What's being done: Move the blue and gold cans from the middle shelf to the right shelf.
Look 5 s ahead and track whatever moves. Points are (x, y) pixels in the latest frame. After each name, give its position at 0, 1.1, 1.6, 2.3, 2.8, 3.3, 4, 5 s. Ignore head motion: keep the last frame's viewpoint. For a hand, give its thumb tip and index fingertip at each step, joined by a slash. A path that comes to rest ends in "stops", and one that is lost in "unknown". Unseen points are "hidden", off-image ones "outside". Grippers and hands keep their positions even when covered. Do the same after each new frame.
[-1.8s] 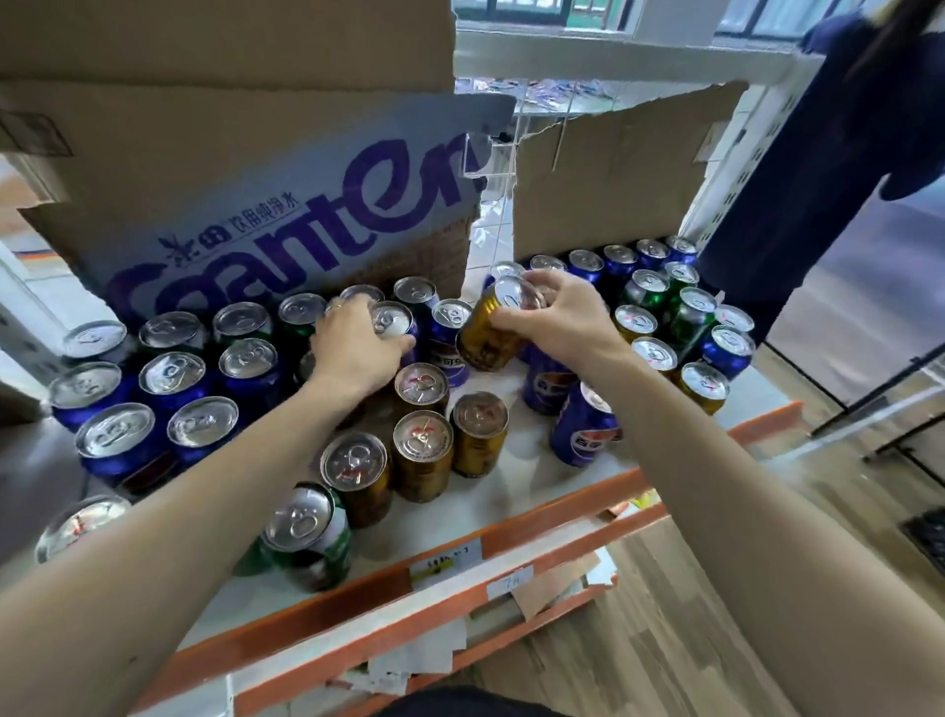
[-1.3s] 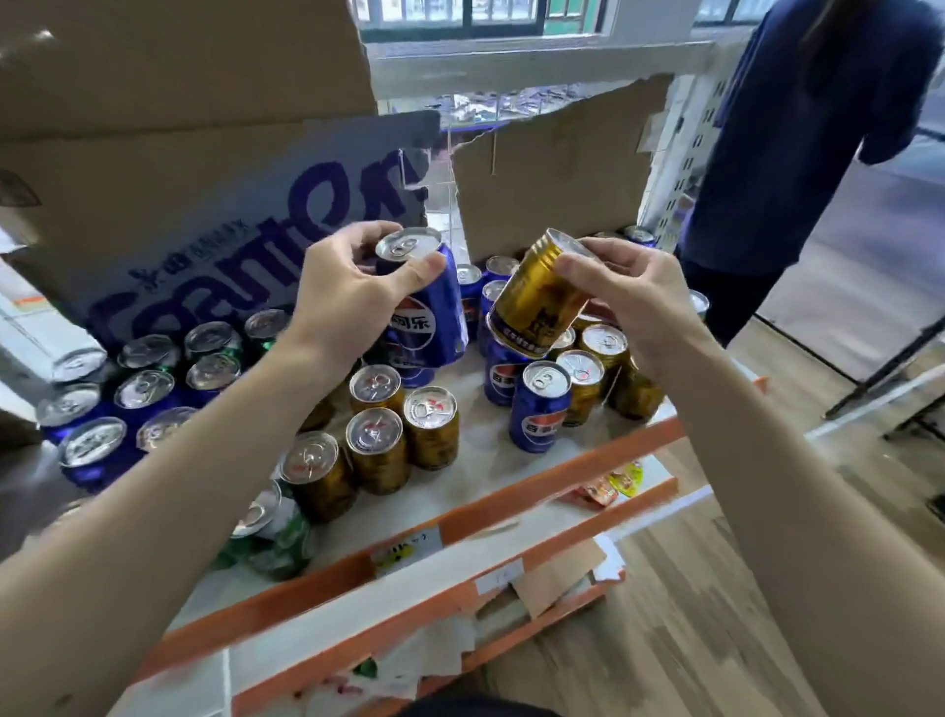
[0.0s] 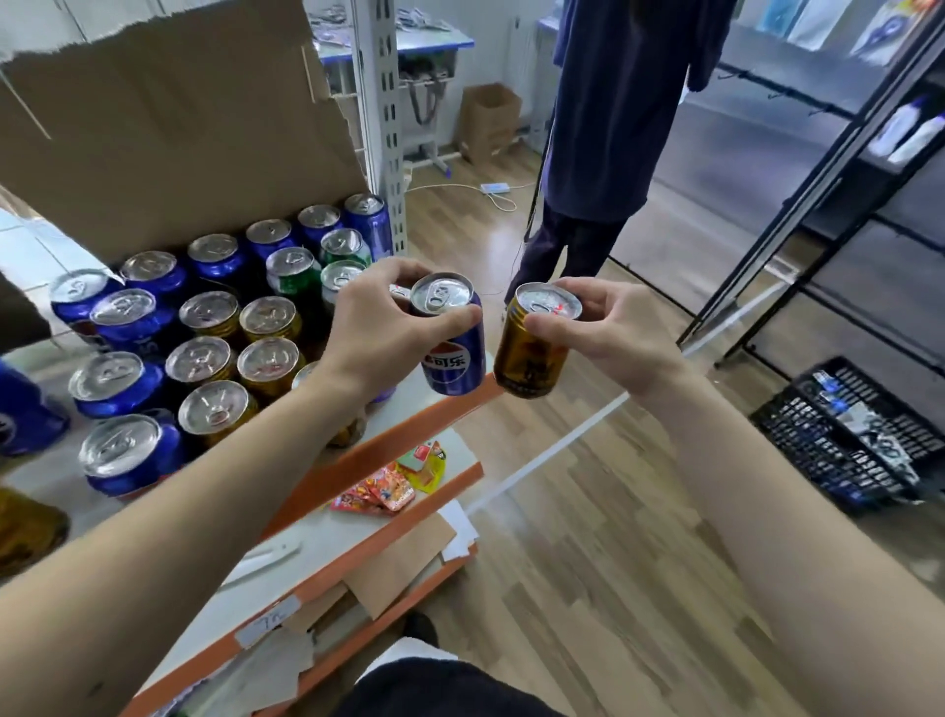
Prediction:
gold Red Bull can: (534, 340) (512, 314) (433, 391) hidden hidden hidden hidden hidden
blue Pepsi can: (449, 334) (423, 340) hidden hidden hidden hidden hidden hidden
left hand: (476, 311)/(436, 276) (441, 317)/(410, 300) (304, 427)/(258, 385) unknown
right hand: (528, 323)/(535, 298) (507, 297)/(506, 270) (422, 386)/(416, 354) unknown

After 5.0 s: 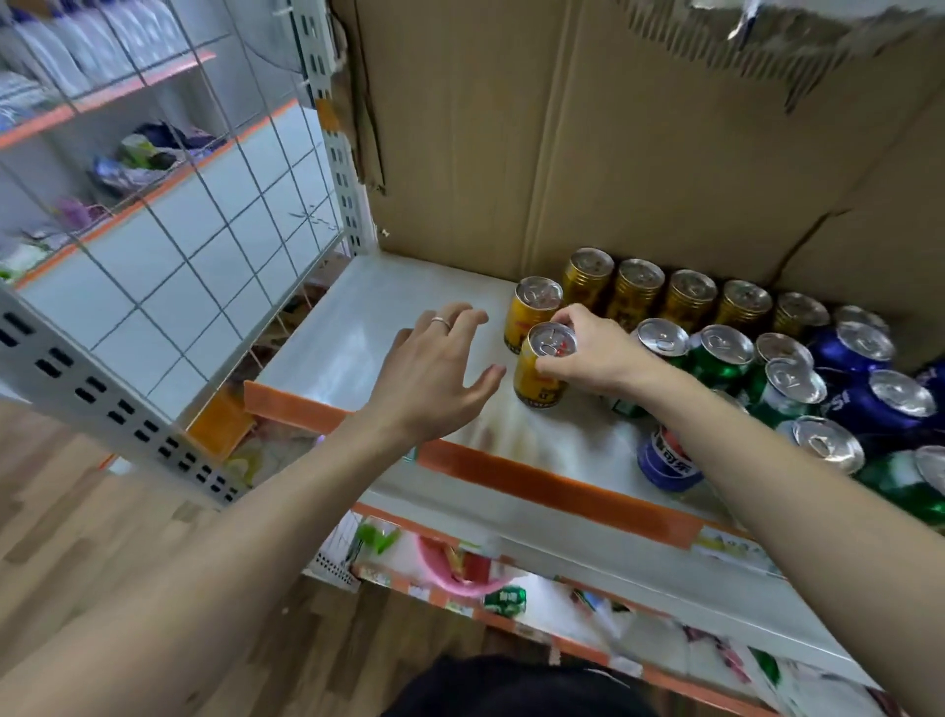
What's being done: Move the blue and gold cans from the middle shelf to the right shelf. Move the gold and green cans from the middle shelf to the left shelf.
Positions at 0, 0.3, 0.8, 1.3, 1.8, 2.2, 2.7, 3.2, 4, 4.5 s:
left hand: (502, 362)/(482, 316) (555, 342)/(541, 288) outside outside outside outside outside outside outside outside
right hand: (531, 365)/(549, 321) (597, 333)/(610, 274) outside outside unknown

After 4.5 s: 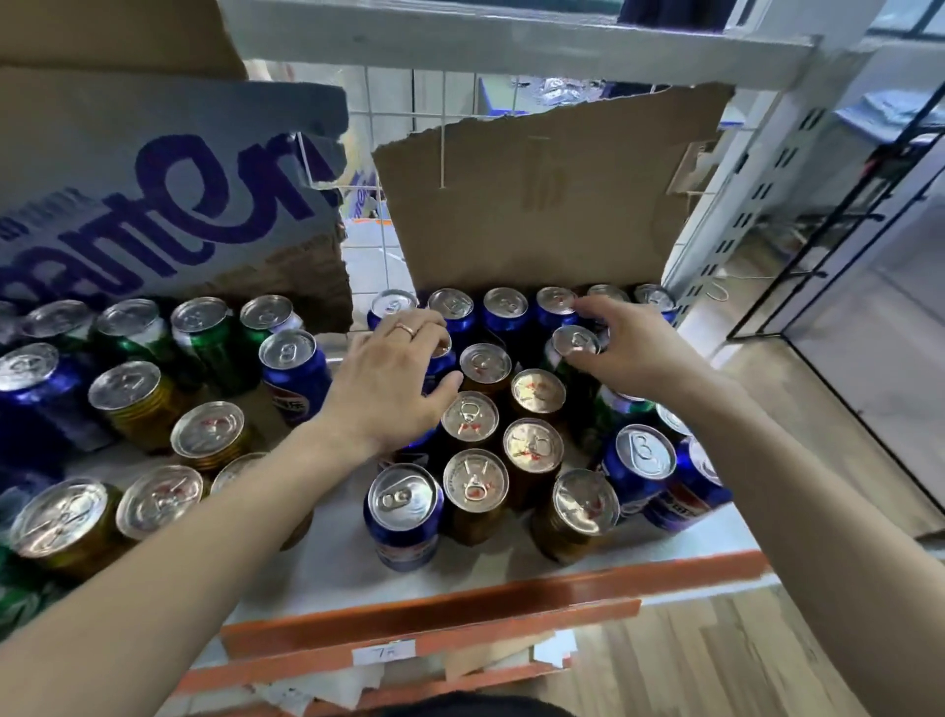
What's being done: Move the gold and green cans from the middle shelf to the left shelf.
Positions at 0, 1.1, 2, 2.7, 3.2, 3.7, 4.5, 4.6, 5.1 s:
green Sprite can: (571, 356) (599, 293) (248, 310) outside outside (1, 463) stops
gold Red Bull can: (484, 373) (502, 361) outside outside outside outside outside outside outside
left hand: (458, 375)/(445, 344) (509, 361)/(502, 340) outside outside outside outside outside outside outside
right hand: (567, 348)/(573, 298) (621, 285)/(630, 223) (207, 270)/(223, 222) outside outside outside outside outside outside

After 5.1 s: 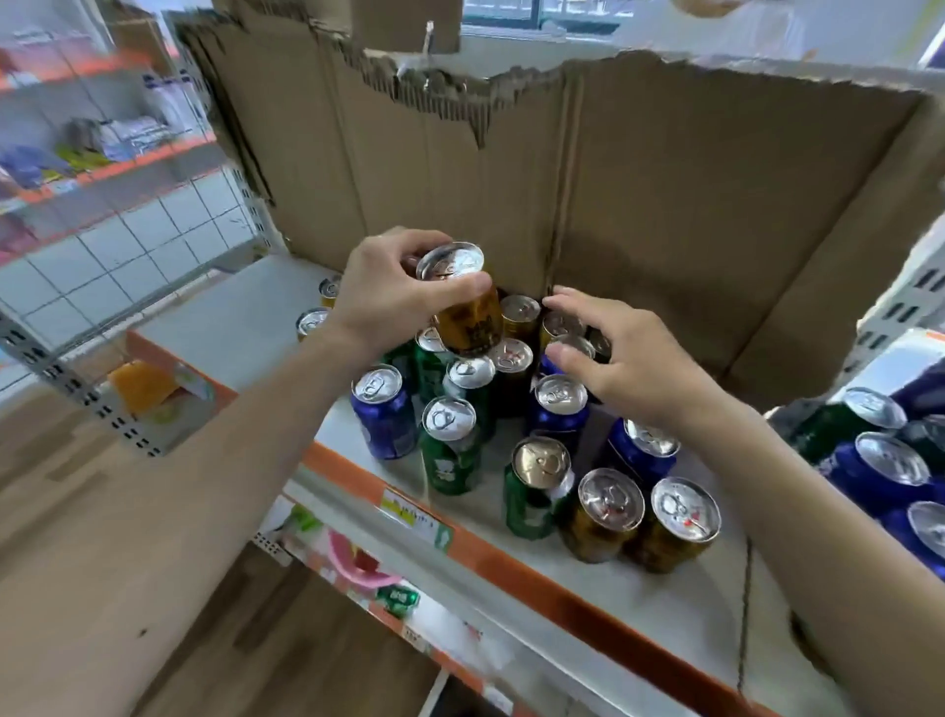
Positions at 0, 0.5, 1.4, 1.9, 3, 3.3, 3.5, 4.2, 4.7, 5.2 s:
gold Red Bull can: (462, 300) (463, 286) (478, 326) (481, 326) hidden hidden hidden hidden hidden hidden
left hand: (491, 282)/(457, 246) (489, 279)/(471, 246) (493, 333)/(465, 316) (500, 331)/(488, 306) outside unknown
right hand: (549, 350)/(543, 298) (536, 319)/(537, 277) (542, 331)/(545, 290) (571, 348)/(575, 306) unknown

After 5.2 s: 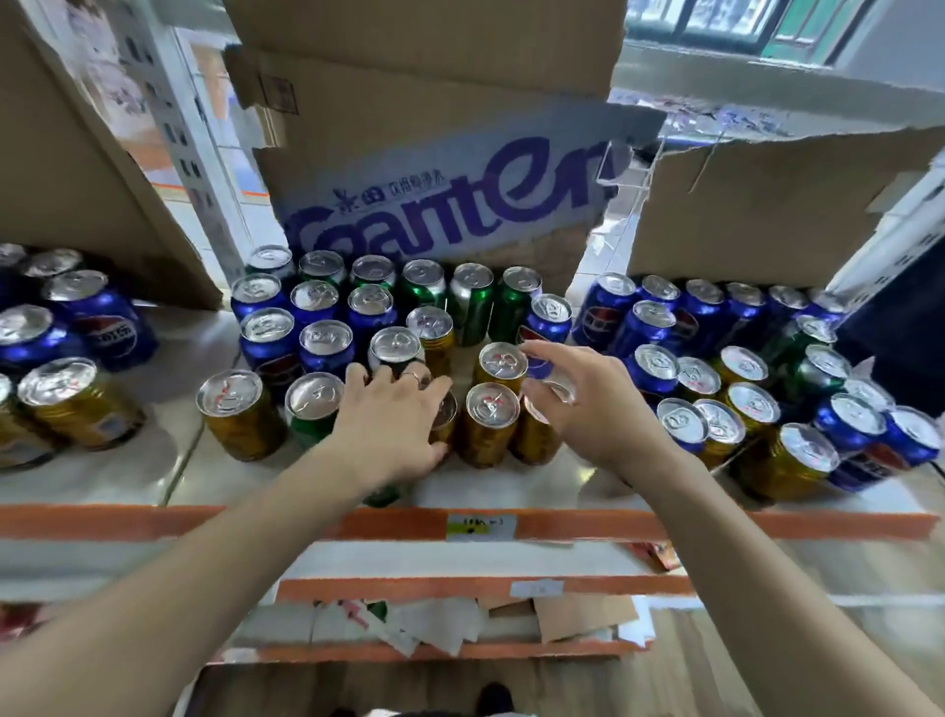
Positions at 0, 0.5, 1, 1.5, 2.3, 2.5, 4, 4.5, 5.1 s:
gold Red Bull can: (442, 418) (433, 427) (434, 341) (416, 296) (538, 333) (591, 360) (708, 274) (706, 293) (587, 295)
blue Pepsi can: (545, 327) (545, 327) (546, 332) (541, 335) (694, 358) (758, 412) (798, 313) (783, 338) (824, 334)
left hand: (450, 434)/(447, 366) (437, 432)/(450, 370) (454, 356)/(427, 277) (417, 278)/(382, 244) (548, 312)/(549, 285) (613, 340)/(608, 313) (761, 263)/(714, 227) (764, 286)/(715, 246) (629, 290)/(593, 247)
right hand: (529, 383)/(521, 343) (524, 367)/(511, 330) (544, 328)/(558, 274) (527, 341)/(554, 310) (683, 350)/(749, 300) (779, 391)/(837, 350) (780, 314)/(792, 289) (756, 351)/(772, 331) (655, 299)/(641, 246)

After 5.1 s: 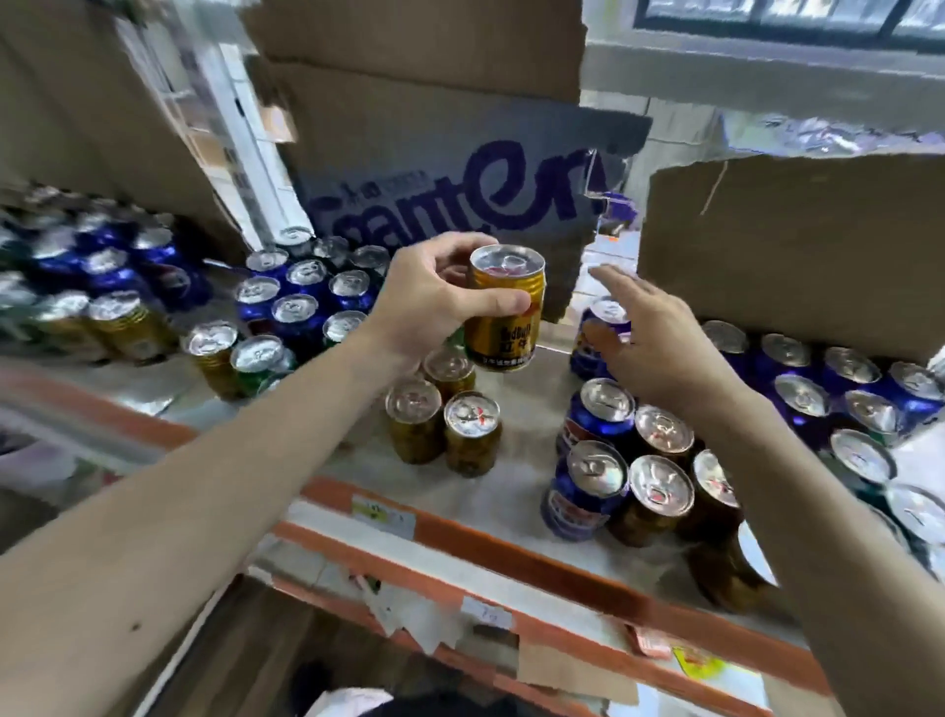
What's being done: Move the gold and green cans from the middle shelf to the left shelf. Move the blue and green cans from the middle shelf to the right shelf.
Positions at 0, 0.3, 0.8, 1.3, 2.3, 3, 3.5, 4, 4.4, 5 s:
gold Red Bull can: (503, 306) (278, 295) outside outside outside outside outside stops
left hand: (521, 304)/(503, 255) (300, 289)/(277, 246) outside outside outside outside outside/(0, 192) outside outside outside
right hand: (592, 325)/(594, 265) (375, 302)/(378, 238) outside/(15, 239) outside outside outside outside outside outside outside

